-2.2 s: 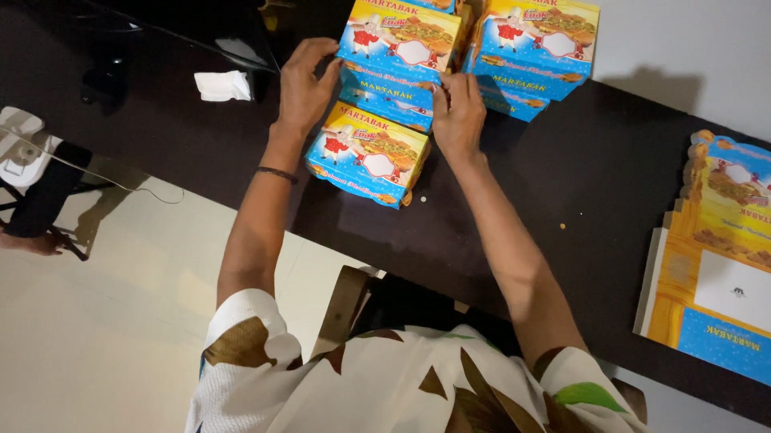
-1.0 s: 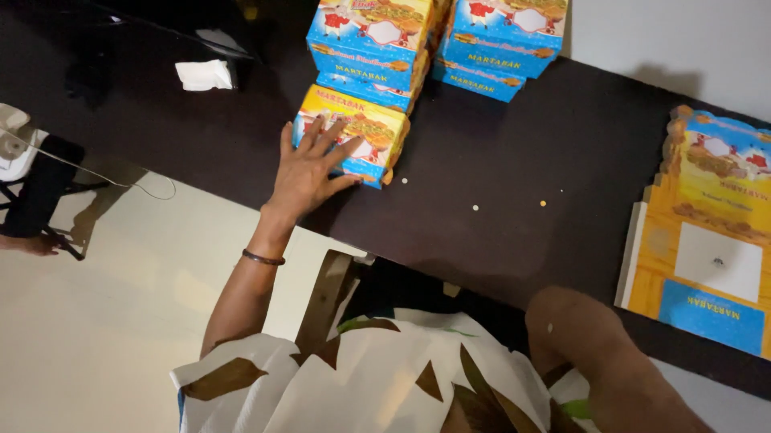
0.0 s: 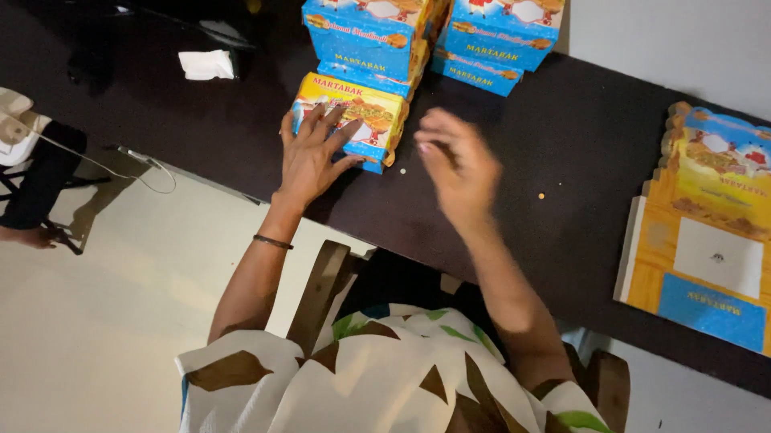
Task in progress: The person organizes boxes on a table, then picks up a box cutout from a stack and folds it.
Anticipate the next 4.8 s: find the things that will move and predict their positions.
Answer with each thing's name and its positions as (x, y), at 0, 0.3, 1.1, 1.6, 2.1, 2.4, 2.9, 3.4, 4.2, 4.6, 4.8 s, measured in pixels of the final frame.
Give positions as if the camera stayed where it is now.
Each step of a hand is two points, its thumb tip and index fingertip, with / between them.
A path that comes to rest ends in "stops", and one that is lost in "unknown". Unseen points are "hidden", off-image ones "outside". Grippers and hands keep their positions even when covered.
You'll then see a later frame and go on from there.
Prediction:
blue and yellow martabak box: (365, 24) (365, 24) (365, 24) (365, 24) (365, 24) (371, 24) (381, 21) stops
left hand: (361, 161)/(361, 124) (360, 158)/(359, 122) (297, 128)/(295, 117) (299, 129)/(300, 123) (301, 75)/(305, 65) (351, 23)/outside (341, 34)/outside (323, 31)/(326, 31) (329, 35)/(328, 39) (327, 35)/(326, 35) (317, 34)/(323, 25)
right hand: (426, 151)/(440, 124) (379, 158)/(387, 130) (384, 153)/(381, 150) (385, 154)/(383, 155) (407, 91)/(414, 60) (395, 65)/(407, 16) (420, 56)/(417, 34) (420, 56)/(427, 46) (427, 56)/(435, 74) (425, 59)/(432, 59) (434, 65)/(440, 55)

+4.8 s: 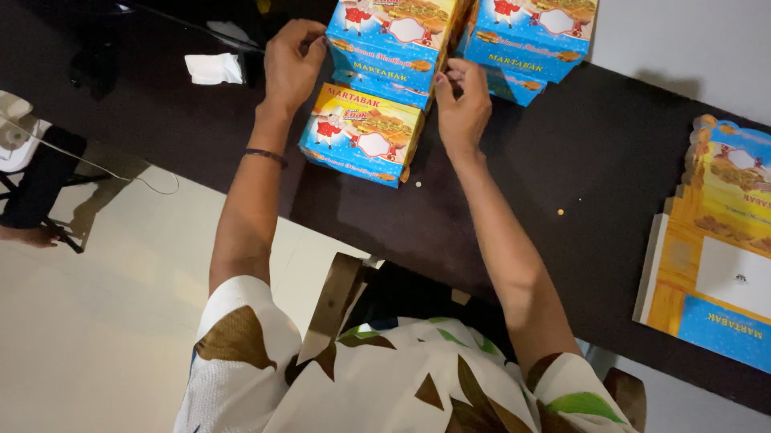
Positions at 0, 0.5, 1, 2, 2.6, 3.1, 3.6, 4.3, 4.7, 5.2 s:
left hand: (320, 40)/(326, 31) (314, 49)/(327, 35) (413, 155)/(410, 125) (401, 150)/(400, 128) (448, 209)/(459, 200) (447, 208)/(456, 201) (449, 222)/(456, 214) stops
right hand: (441, 74)/(448, 65) (485, 116)/(483, 107) (525, 181)/(523, 172) (531, 238)/(530, 230) (529, 238)/(529, 232) (562, 192)/(560, 181) (615, 41)/(609, 45) (596, 31)/(587, 38) (619, 62)/(599, 58) (585, 73)/(620, 40)

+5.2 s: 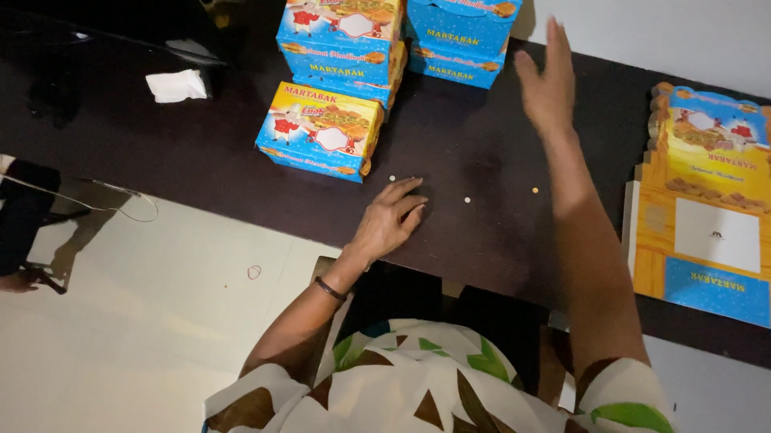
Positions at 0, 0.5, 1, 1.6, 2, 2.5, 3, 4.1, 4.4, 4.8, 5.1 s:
left hand: (421, 208)/(425, 200) (419, 210)/(425, 203) (422, 180)/(429, 163) (444, 38)/(406, 7) (436, 38)/(408, 1) (433, 41)/(415, 1) (428, 38)/outside (423, 23)/outside (417, 30)/(415, 4) (416, 22)/(416, 10) (420, 16)/(420, 14)
right hand: (524, 53)/(550, 19) (460, 32)/outside (501, 38)/outside (492, 30)/outside (495, 20)/outside (495, 21)/outside (491, 28)/(485, 10) (522, 36)/(523, 54) (522, 43)/(523, 57) (525, 37)/(519, 49) (527, 38)/(518, 51)

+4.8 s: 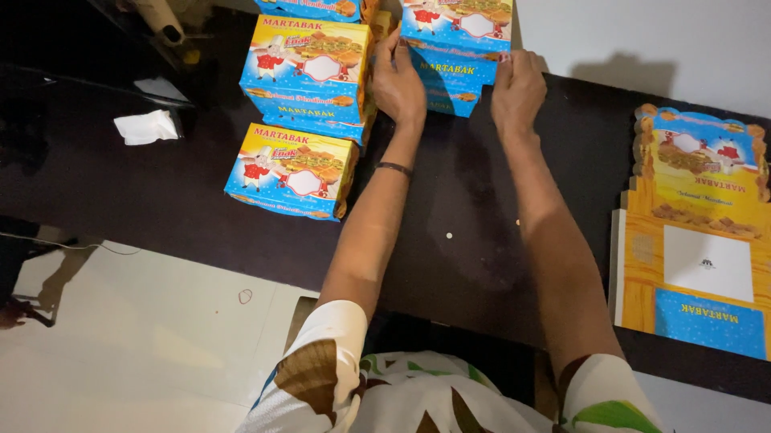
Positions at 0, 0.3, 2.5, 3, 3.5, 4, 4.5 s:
blue and yellow martabak box: (306, 69) (306, 69) (306, 69) (306, 69) (306, 69) (352, 84) (353, 83)
blue and yellow martabak box: (455, 32) (456, 34) (474, 43) (478, 44) (468, 52) stops
right hand: (509, 57)/(504, 67) (511, 59)/(504, 69) (461, 59)/(474, 32) (467, 60)/(480, 28) (468, 70)/(480, 33) (396, 129)/(410, 92) (424, 136)/(440, 117)

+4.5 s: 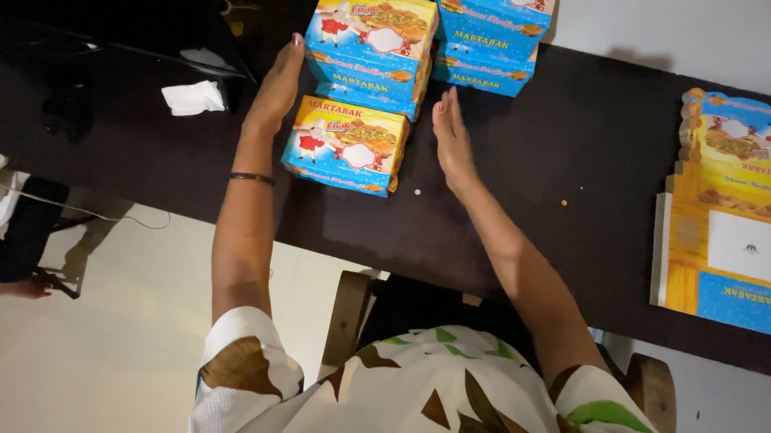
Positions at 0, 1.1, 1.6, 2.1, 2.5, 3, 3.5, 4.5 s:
left hand: (294, 38)/(298, 37) (281, 26)/(332, 29) (308, 44)/(311, 20) (305, 50)/(303, 30) (304, 51)/(304, 38) (304, 50)/(306, 38) (291, 38)/(302, 29) (374, 159)/(369, 118)
right hand: (440, 106)/(456, 88) (418, 101)/(440, 80) (408, 83)/(413, 53) (407, 69)/(416, 63) (413, 65)/(417, 79) (414, 64)/(419, 76) (442, 91)/(445, 72) (500, 172)/(500, 162)

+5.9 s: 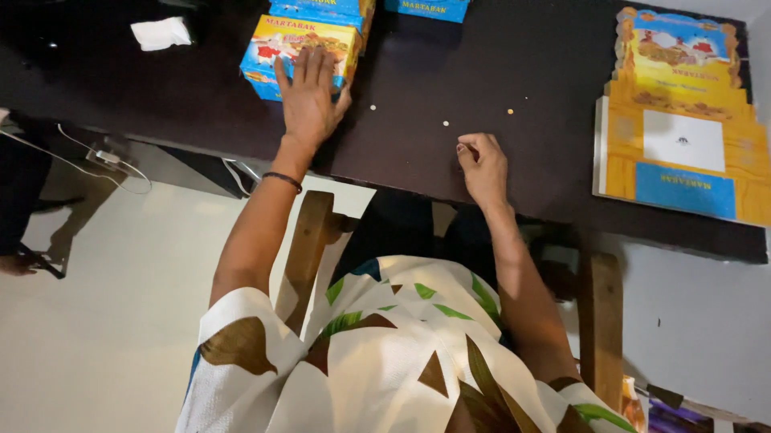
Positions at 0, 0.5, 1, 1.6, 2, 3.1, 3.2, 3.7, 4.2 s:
flat cardboard box cutout: (682, 118) (682, 118) (682, 118) (697, 101) (692, 99) outside (742, 78) (484, 141) (474, 135)
left hand: (349, 85)/(331, 54) (492, 171)/(491, 140) (520, 248)/(539, 230) (481, 190)/(498, 181) (461, 162)/(472, 154) (452, 166)/(467, 160) (451, 162)/(466, 157) (393, 129)/(413, 134) (400, 150)/(405, 130)
right hand: (463, 147)/(460, 143) (453, 150)/(455, 143) (520, 130)/(521, 119) (580, 156)/(633, 136) (603, 143)/(628, 137) outside outside (562, 197)/(560, 195) (555, 204)/(557, 190)

